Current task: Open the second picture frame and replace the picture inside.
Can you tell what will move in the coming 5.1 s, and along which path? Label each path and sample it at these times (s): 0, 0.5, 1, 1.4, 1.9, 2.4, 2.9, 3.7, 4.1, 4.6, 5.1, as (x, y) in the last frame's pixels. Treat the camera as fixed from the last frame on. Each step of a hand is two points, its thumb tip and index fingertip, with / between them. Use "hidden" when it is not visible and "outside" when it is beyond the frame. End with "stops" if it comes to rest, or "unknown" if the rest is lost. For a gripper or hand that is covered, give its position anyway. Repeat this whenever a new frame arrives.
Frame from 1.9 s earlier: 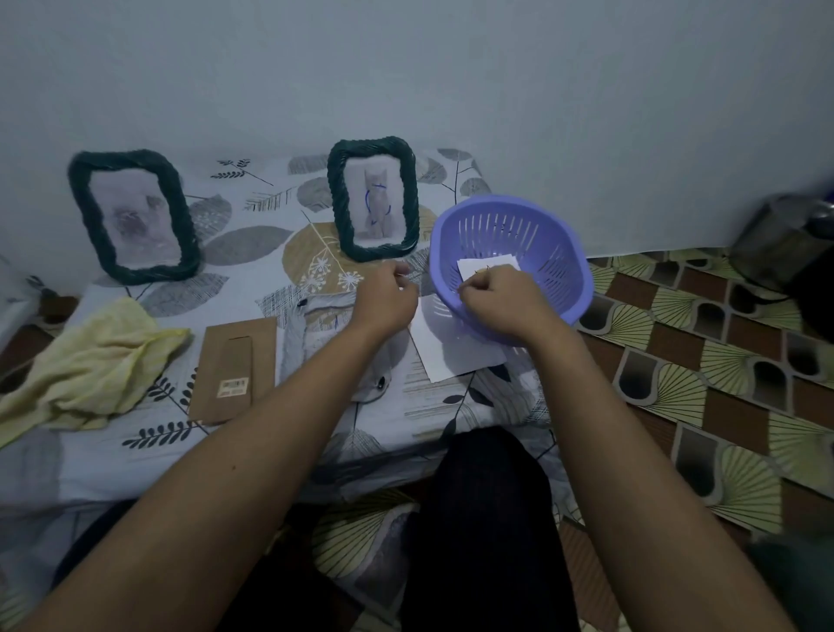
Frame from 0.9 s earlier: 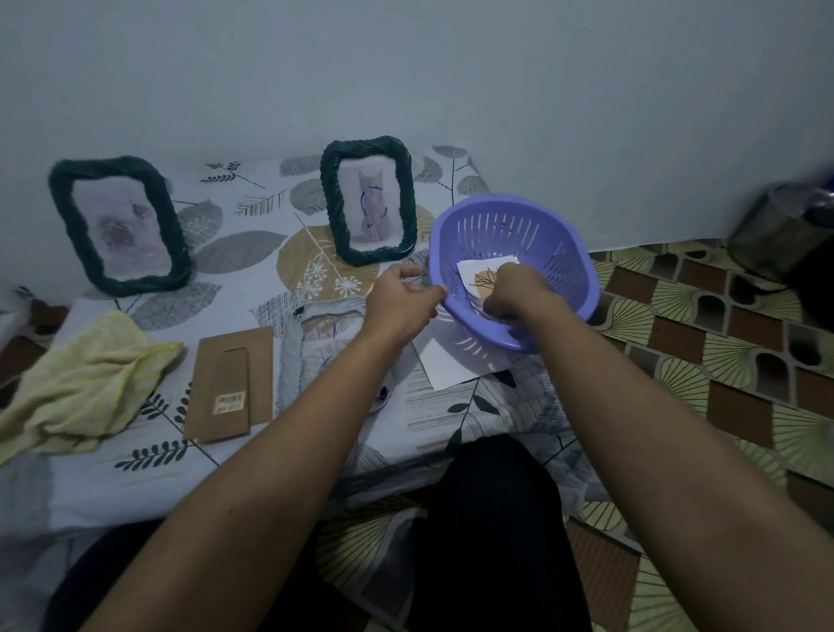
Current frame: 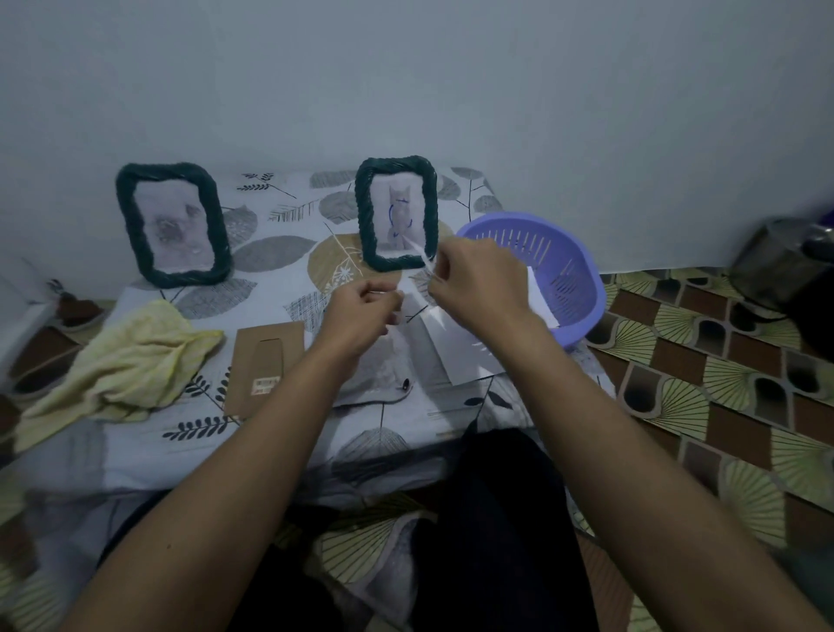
flower art print: (427, 263) (351, 326) (356, 342) (352, 350) (354, 350) (356, 350) (354, 351) (348, 353) (348, 353) (348, 353) hidden
brown cardboard frame backing: (265, 369) (265, 369) (265, 369) (265, 369) (265, 369) (265, 369) (265, 369) (267, 368) (266, 369) (273, 332) (360, 331)
left hand: (397, 294)/(397, 291) (327, 342)/(337, 338) (337, 361)/(326, 342) (341, 362)/(327, 344) (336, 359)/(326, 345) (336, 357)/(330, 344) (332, 352)/(328, 341) (256, 376)/(232, 377) (248, 375)/(239, 381) (228, 340)/(229, 326) (333, 333)/(324, 338)
right hand: (445, 271)/(444, 271) (360, 314)/(385, 304) (377, 358)/(387, 342) (386, 368)/(388, 334) (391, 374)/(389, 342) (392, 380)/(392, 346) (392, 380)/(392, 345) (276, 382)/(270, 351) (270, 381)/(271, 355) (296, 346)/(306, 316) (392, 328)/(396, 322)

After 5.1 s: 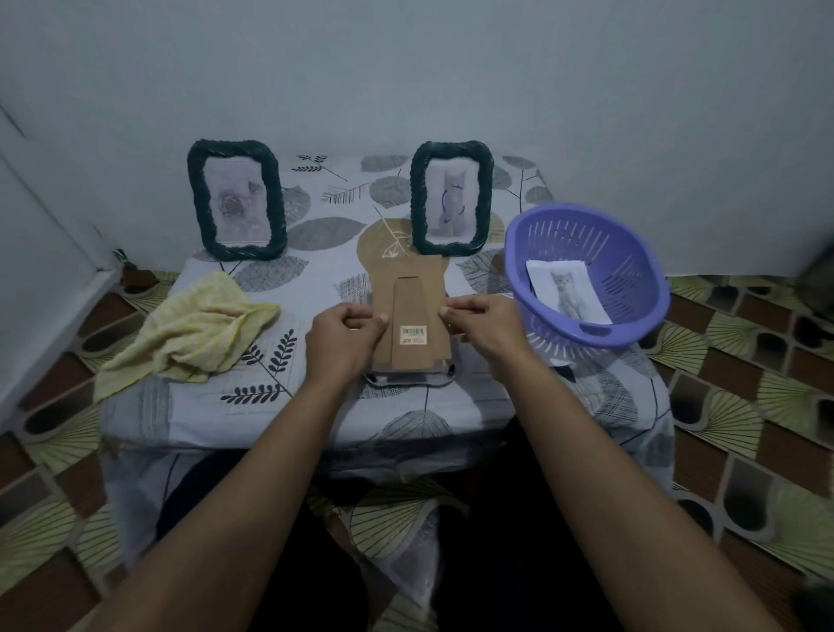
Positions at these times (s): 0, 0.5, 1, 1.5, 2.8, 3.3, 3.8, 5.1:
brown cardboard frame backing: (409, 314) (408, 325) (410, 329) (409, 334) stops
left hand: (385, 313)/(375, 317) (384, 319)/(373, 322) (386, 321)/(374, 322) (386, 326)/(376, 325) (397, 343)/(381, 325) (383, 335)/(382, 315) (374, 287)/(378, 280) (371, 292)/(379, 290)
right hand: (442, 313)/(446, 307) (437, 327)/(441, 320) (440, 327)/(442, 324) (440, 329)/(440, 324) (431, 332)/(439, 312) (404, 328)/(405, 300) stops

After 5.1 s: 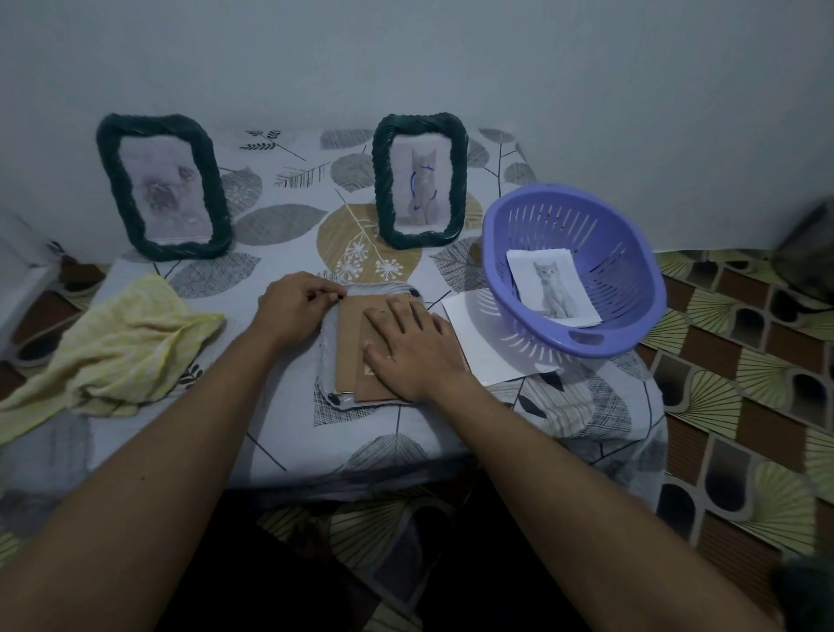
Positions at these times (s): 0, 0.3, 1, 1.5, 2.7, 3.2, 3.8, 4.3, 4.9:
left hand: (333, 294)/(342, 290) (336, 328)/(313, 294) (353, 358)/(317, 309) (354, 359)/(317, 309) (354, 360)/(319, 308) (344, 373)/(333, 324) (346, 399)/(341, 387) (348, 382)/(342, 390) (361, 364)/(317, 319)
right hand: (370, 341)/(371, 305) (369, 339)/(371, 305) (384, 309)/(372, 301) (403, 304)/(416, 298) (385, 332)/(385, 301) (379, 341)/(379, 308) stops

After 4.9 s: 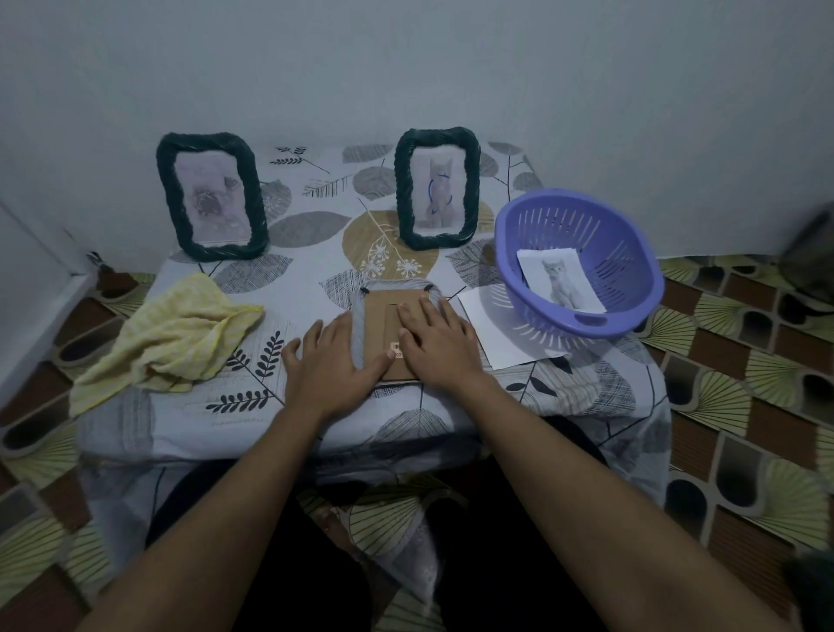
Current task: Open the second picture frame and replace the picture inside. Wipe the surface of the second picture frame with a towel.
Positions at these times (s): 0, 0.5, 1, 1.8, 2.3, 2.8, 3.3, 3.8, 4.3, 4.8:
flower art print: hidden hidden hidden hidden hidden hidden hidden (392, 321) (368, 335) (338, 332)
brown cardboard frame backing: (396, 335) (396, 335) (396, 335) (396, 335) (396, 335) (391, 336) (329, 322) hidden hidden hidden
gray braided picture frame: (397, 334) (397, 334) (397, 334) (397, 334) (397, 334) (391, 335) (331, 323) (392, 337) (369, 339) (341, 335)
left hand: (388, 347)/(347, 310) (390, 347)/(346, 310) (390, 347)/(345, 309) (390, 346)/(345, 309) (391, 347)/(345, 318) (366, 337)/(345, 327) (303, 297)/(302, 283) (407, 341)/(406, 345) (263, 337)/(238, 305) (221, 315)/(210, 332)
right hand: (404, 328)/(402, 300) (439, 333)/(425, 327) (433, 360)/(447, 356) (436, 362)/(436, 363) (470, 341)/(451, 327) (427, 350)/(411, 341) (368, 326)/(354, 322) (435, 305)/(398, 309) (403, 311)/(384, 313) (370, 305)/(353, 303)

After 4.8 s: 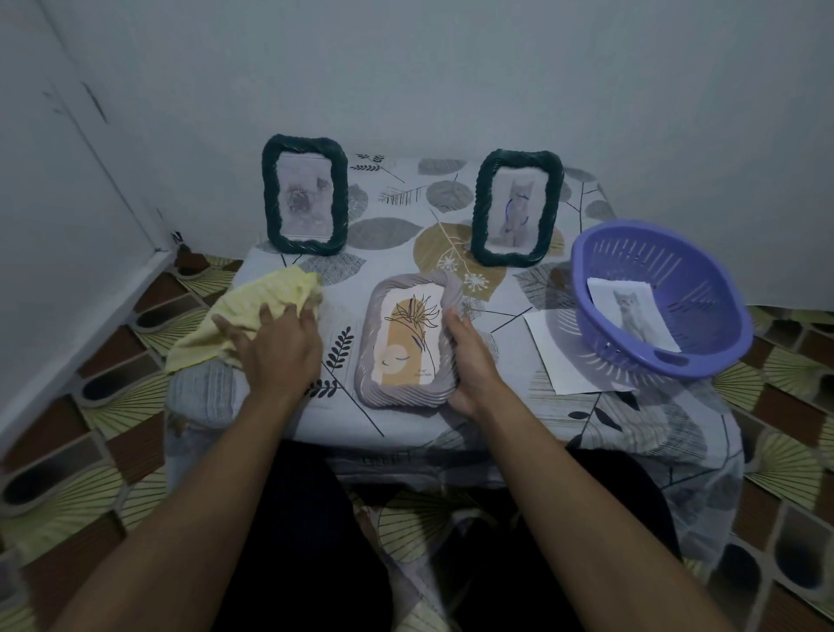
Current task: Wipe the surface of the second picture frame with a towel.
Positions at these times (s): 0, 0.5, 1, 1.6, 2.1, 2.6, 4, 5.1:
flower art print: (408, 335) (431, 331) (458, 326) (454, 314) (423, 339) (461, 329) (458, 330) (463, 319)
gray braided picture frame: (409, 339) (427, 329) (442, 324) (438, 320) (417, 340) (442, 328) (446, 330) (451, 317)
yellow striped towel: (250, 317) (383, 311) (391, 317) (386, 314) (359, 320) (401, 349) (404, 373) (422, 364)
left hand: (306, 304)/(290, 319) (437, 347)/(427, 307) (414, 367)/(429, 343) (458, 333)/(443, 273) (405, 291)/(388, 234) (441, 307)/(440, 256) (433, 282)/(395, 217) (440, 311)/(397, 235)
right hand: (442, 314)/(424, 309) (463, 298)/(419, 297) (486, 291)/(457, 282) (485, 281)/(458, 274) (457, 295)/(431, 289) (493, 298)/(462, 292) (488, 291)/(462, 281) (516, 286)/(491, 274)

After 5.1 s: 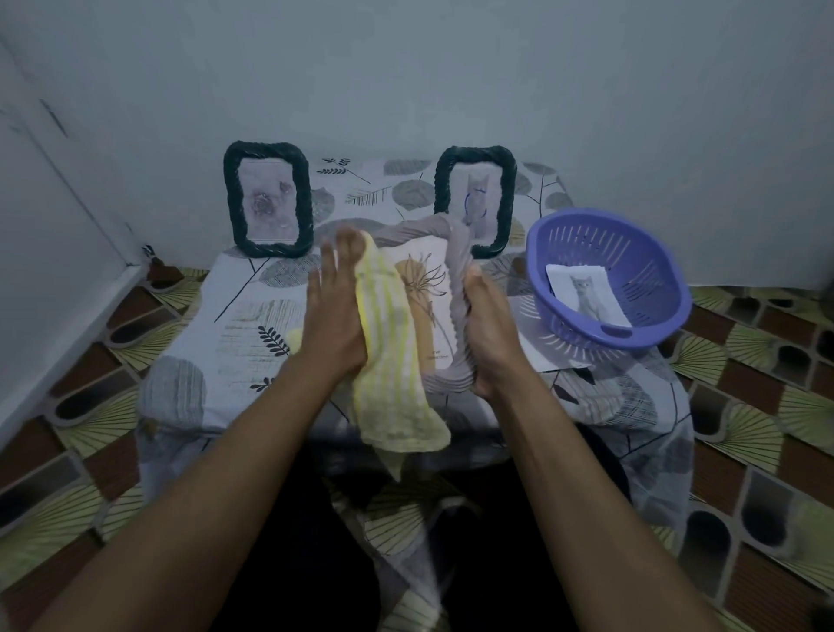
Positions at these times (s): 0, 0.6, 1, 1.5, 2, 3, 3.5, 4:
flower art print: (420, 306) (430, 299) (432, 299) (435, 299) (409, 320) (421, 303) (411, 311) (409, 319)
gray braided picture frame: (408, 305) (419, 298) (443, 301) (431, 301) (403, 320) (421, 304) (391, 311) (392, 317)
yellow striped towel: (384, 352) (398, 348) (403, 373) (375, 363) (360, 378) (371, 380) (350, 340) (351, 376)
left hand: (399, 301)/(352, 230) (415, 309)/(389, 236) (441, 335)/(443, 284) (409, 310)/(401, 254) (403, 274)/(364, 223) (337, 233)/(348, 270) (365, 225)/(340, 199) (363, 237)/(363, 263)
right hand: (465, 271)/(444, 262) (469, 265)/(444, 260) (469, 269)/(435, 268) (478, 259)/(452, 261) (451, 289)/(429, 277) (510, 273)/(463, 275) (468, 259)/(441, 270) (473, 262)/(437, 288)

